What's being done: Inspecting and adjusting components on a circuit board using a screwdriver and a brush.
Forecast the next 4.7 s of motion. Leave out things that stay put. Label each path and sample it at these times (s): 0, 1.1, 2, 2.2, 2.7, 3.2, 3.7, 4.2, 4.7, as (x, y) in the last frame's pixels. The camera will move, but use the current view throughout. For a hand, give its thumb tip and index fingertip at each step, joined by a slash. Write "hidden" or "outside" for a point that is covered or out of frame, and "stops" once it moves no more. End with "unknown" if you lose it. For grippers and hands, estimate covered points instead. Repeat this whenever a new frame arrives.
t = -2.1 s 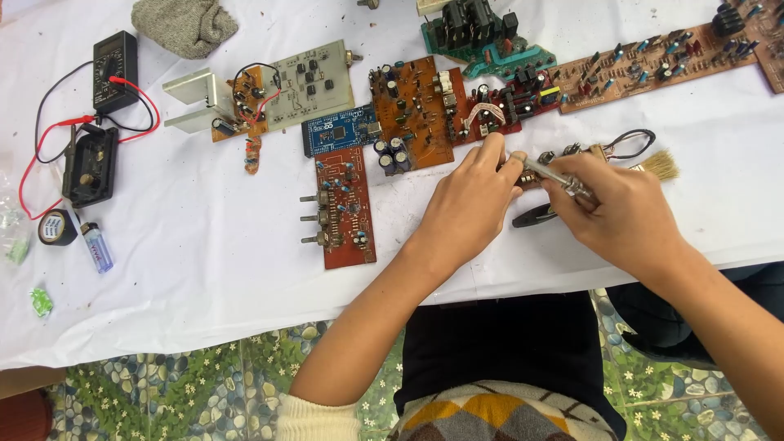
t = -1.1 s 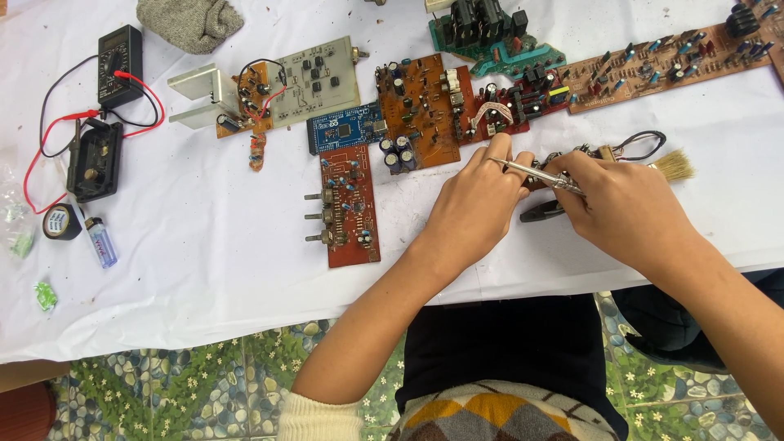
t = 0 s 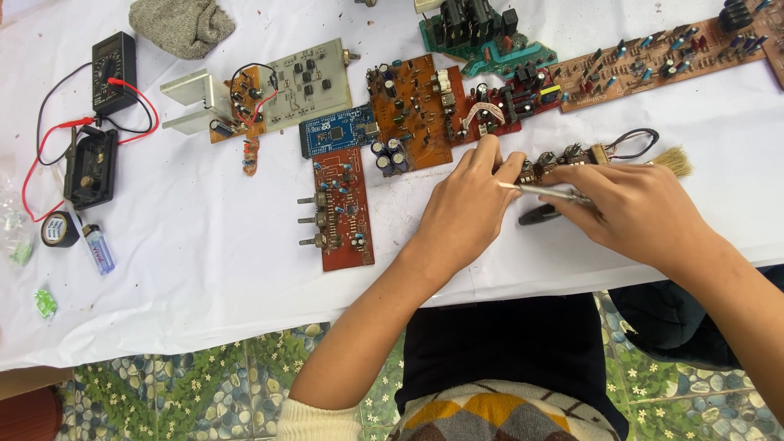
clear-handled metal screwdriver: (557, 194) (621, 219) (619, 212) (617, 210) (614, 205) (701, 187) (656, 104) (553, 155) (543, 147)
right hand: (552, 200)/(554, 179) (633, 233)/(647, 225) (630, 224)/(641, 217) (630, 221)/(641, 211) (630, 217)/(640, 208) (765, 159)/(737, 170) (705, 69)/(640, 113) (609, 41)/(590, 88) (587, 23)/(581, 74)

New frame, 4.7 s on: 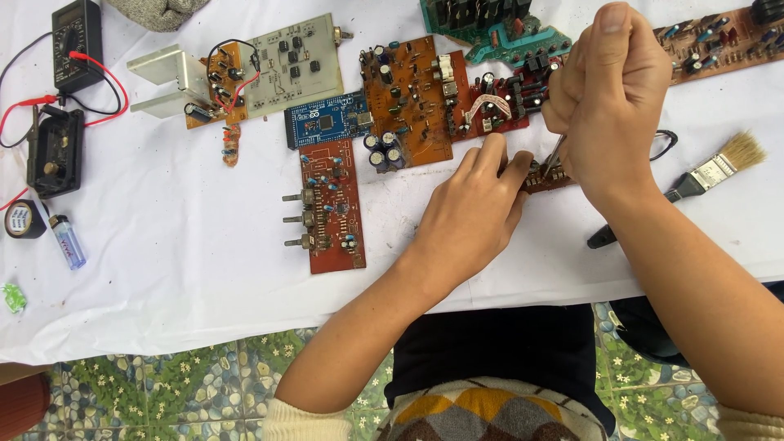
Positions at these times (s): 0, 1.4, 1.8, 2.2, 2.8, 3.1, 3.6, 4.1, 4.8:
clear-handled metal screwdriver: (555, 152) (553, 153) (552, 150) (552, 147) (554, 151) (553, 151) (553, 158) (547, 169) (548, 161)
right hand: (618, 11)/(603, 71) outside/(583, 60) outside/(579, 59) outside/(576, 58) (619, 3)/(589, 61) (599, 0)/(584, 60) (598, 2)/(580, 65) (593, 24)/(576, 79) (601, 9)/(584, 75)

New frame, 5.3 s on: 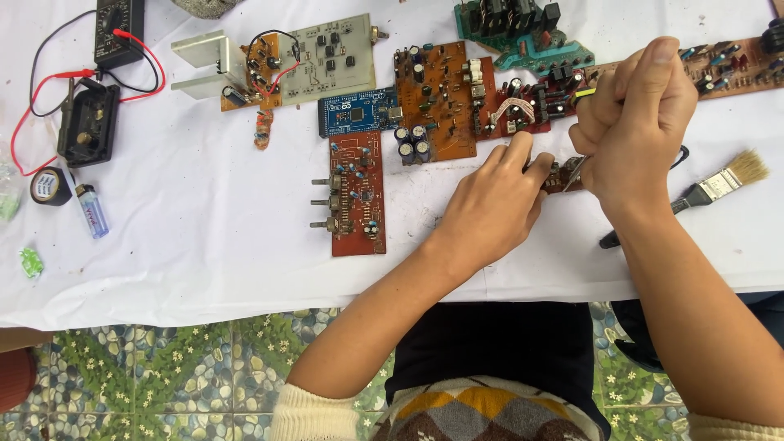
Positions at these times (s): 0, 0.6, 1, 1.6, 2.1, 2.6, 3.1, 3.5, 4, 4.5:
clear-handled metal screwdriver: (577, 172) (581, 170) (588, 167) (587, 173) (585, 175) (659, 117) (651, 121) (659, 122) (663, 124) (685, 121)
right hand: (670, 45)/(634, 101) (671, 61)/(635, 107) (716, 94)/(658, 120) (726, 105)/(668, 134) (712, 117)/(649, 131) (697, 114)/(645, 145) (684, 119)/(630, 151) (692, 122)/(639, 152) (695, 121)/(638, 150) (728, 116)/(659, 144)

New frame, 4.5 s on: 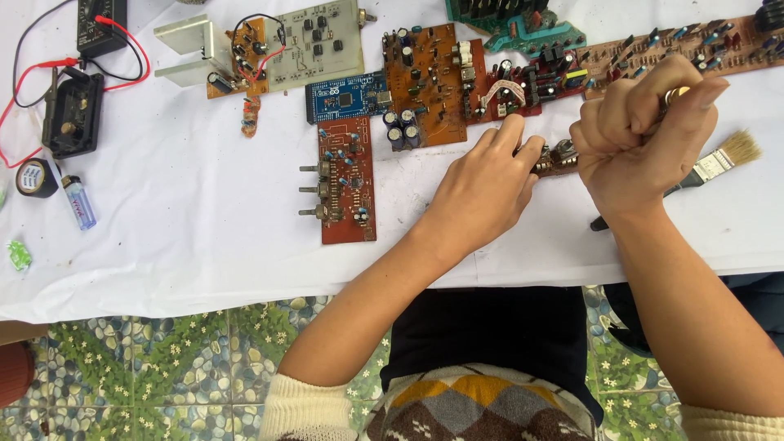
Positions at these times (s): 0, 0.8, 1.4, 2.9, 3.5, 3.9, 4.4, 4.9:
clear-handled metal screwdriver: (671, 98) (652, 99) (577, 149) (581, 142) (576, 146) (572, 149) (578, 145) (570, 155)
right hand: (712, 90)/(646, 124) (689, 90)/(631, 126) (728, 74)/(661, 108) (720, 18)/(665, 78) (709, 28)/(660, 85) (700, 24)/(648, 82) (717, 22)/(664, 83) (688, 27)/(642, 88)

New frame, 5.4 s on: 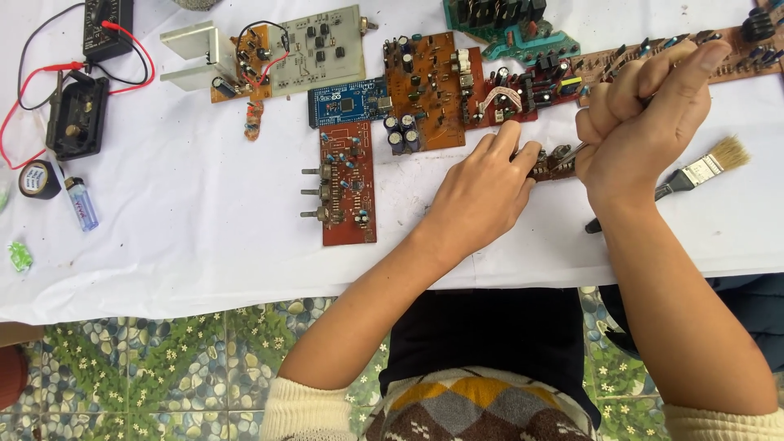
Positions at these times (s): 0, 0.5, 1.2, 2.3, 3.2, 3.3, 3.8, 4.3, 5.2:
clear-handled metal screwdriver: (572, 156) (556, 166) (573, 149) (575, 151) (649, 106) (654, 104) (628, 89) (562, 149) (572, 146)
left hand: (528, 181)/(528, 153) (524, 177)/(522, 157) (528, 180)/(524, 156) (527, 179)/(525, 156) (533, 178)/(527, 147) (547, 184)/(527, 148) stops
right hand: (710, 61)/(660, 112) (668, 48)/(627, 100) (708, 66)/(649, 101) (704, 32)/(649, 85) (724, 61)/(651, 95) (727, 65)/(651, 97) (672, 44)/(616, 98) (659, 8)/(610, 72) (705, 40)/(650, 86)

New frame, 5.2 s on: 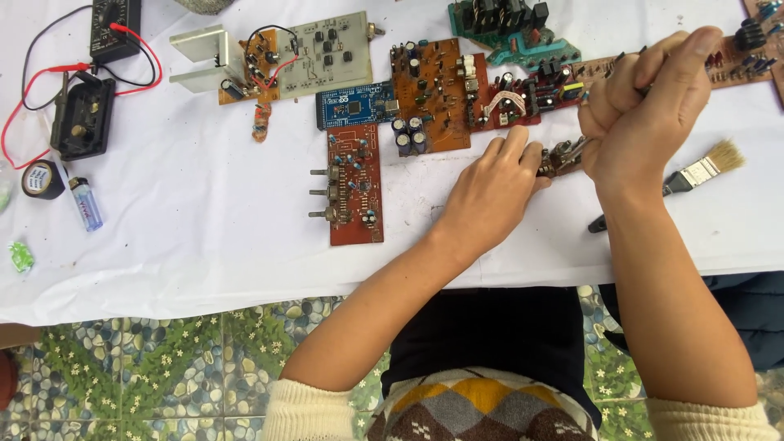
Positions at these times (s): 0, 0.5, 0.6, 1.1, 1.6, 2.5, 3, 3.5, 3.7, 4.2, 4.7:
clear-handled metal screwdriver: (579, 147) (572, 148) (571, 159) (563, 169) (578, 146) (579, 157) (579, 148) (580, 150) (579, 154) (669, 121) (599, 183)
left hand: (546, 185)/(529, 156) (545, 184)/(530, 155) (546, 182)/(527, 158) (544, 180)/(525, 156) (546, 185)/(529, 155) (547, 184)/(528, 158) (547, 184)/(527, 157) (548, 185)/(529, 159) (547, 184)/(528, 158) (539, 183)/(529, 154) (554, 202)/(529, 153)
right hand: (708, 46)/(653, 90) (684, 19)/(634, 74) (676, 19)/(628, 81) (664, 50)/(618, 104) (702, 48)/(645, 89) (699, 54)/(638, 98) (731, 62)/(654, 96) (721, 68)/(647, 100) (712, 68)/(644, 104) (706, 57)/(668, 65) (569, 184)/(561, 169)

